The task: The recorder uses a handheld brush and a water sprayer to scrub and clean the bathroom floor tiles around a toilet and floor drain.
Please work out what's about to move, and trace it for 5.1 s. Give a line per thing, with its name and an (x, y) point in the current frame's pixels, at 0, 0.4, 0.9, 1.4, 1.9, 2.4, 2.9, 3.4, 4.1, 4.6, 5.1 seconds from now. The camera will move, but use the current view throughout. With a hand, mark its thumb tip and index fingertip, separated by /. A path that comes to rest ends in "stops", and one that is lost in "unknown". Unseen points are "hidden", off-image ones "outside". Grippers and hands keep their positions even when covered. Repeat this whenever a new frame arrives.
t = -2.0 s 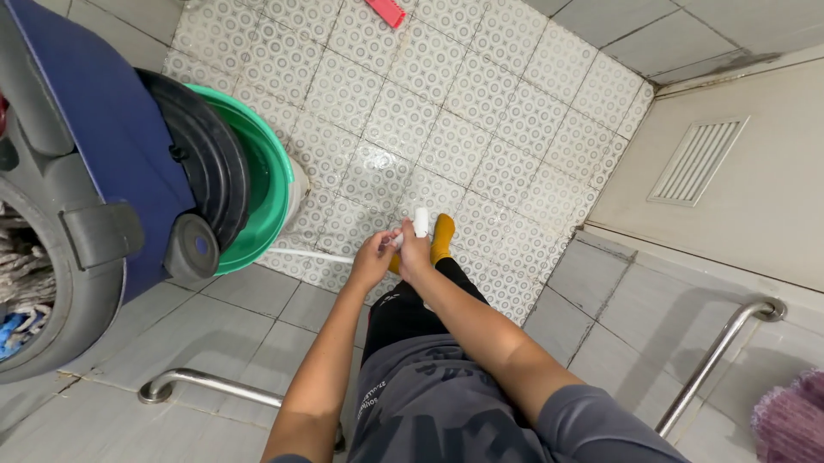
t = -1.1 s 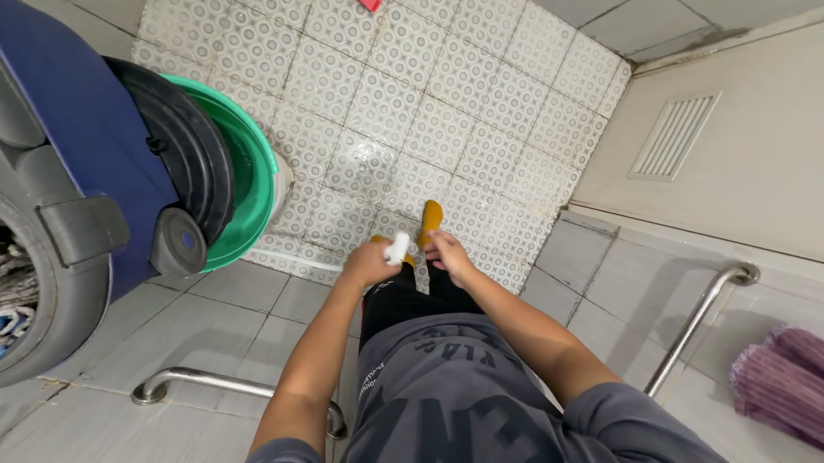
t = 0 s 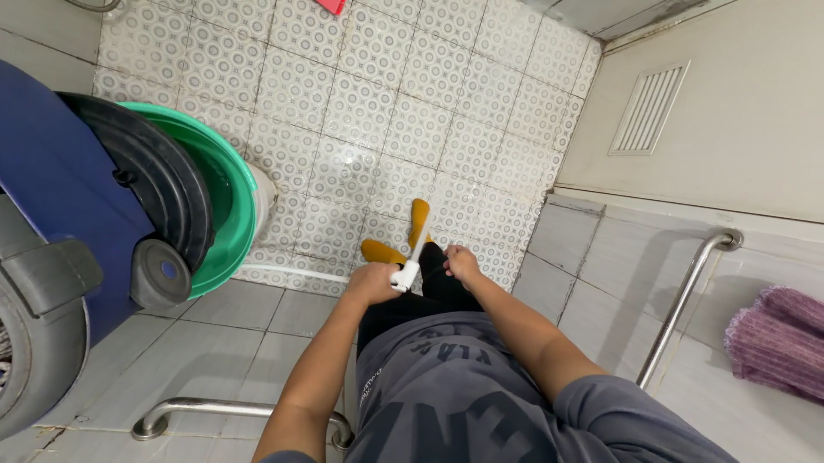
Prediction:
white handheld water sprayer with hose: (404, 277) (384, 262) (379, 260) (363, 253) (351, 258) (329, 265) (335, 219) (355, 206) (363, 211) (372, 217) (358, 237)
left hand: (401, 291)/(395, 282) (385, 276)/(378, 268) (381, 274)/(372, 268) (371, 269)/(362, 259) (357, 271)/(348, 265) (341, 282)/(333, 274) (349, 229)/(337, 231) (364, 219)/(355, 215) (368, 232)/(361, 221) (375, 237)/(370, 227) (368, 252)/(360, 243)
right hand: (450, 246)/(443, 254) (435, 242)/(430, 249) (435, 238)/(432, 246) (426, 231)/(422, 239) (425, 221)/(422, 229) (399, 205)/(398, 213) (395, 143)/(396, 153) (397, 135)/(399, 145) (387, 138)/(391, 148) (403, 146)/(405, 155) (383, 157)/(382, 168)

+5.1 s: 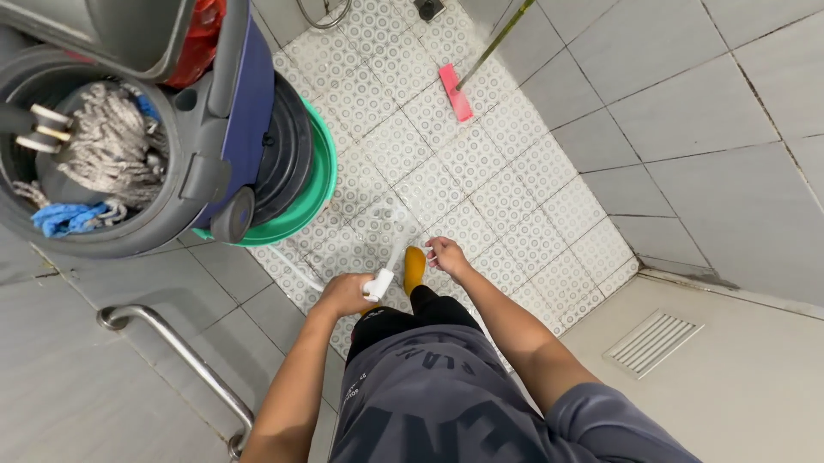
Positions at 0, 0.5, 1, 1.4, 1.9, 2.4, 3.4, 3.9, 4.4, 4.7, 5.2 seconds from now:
white handheld water sprayer with hose: (377, 286) (369, 299) (336, 301) (311, 312) (227, 321) (25, 309) outside outside outside hidden hidden
left hand: (376, 301)/(375, 291) (368, 308)/(365, 298) (342, 316)/(337, 301) (322, 317)/(309, 298) (247, 327)/(209, 307) (75, 316)/(9, 303) (127, 335)/(108, 330) (152, 330)/(136, 326) (280, 342)/(271, 339) (384, 316)/(390, 318) (521, 280)/(518, 281)
right hand: (432, 241)/(425, 247) (419, 246)/(409, 253) (406, 260)/(397, 266) (349, 305)/(342, 294) (260, 324)/(231, 303) (81, 311)/(47, 293) outside (28, 282)/(4, 254) (275, 303)/(279, 310) (361, 287)/(357, 288) (472, 296)/(458, 313)

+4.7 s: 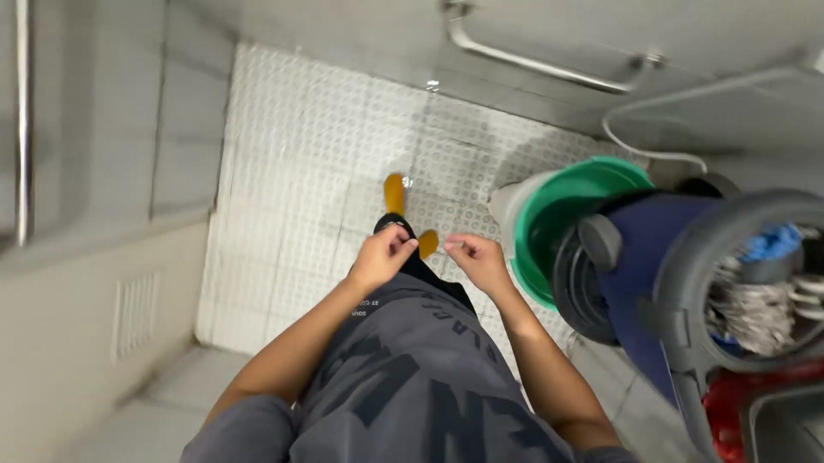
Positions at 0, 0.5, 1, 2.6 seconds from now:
left hand: (411, 241)/(404, 239) (316, 334)/(316, 325) (244, 411)/(233, 392) (220, 425)/(213, 416)
right hand: (447, 247)/(449, 239) (349, 302)/(346, 274) (320, 391)/(315, 370) unknown

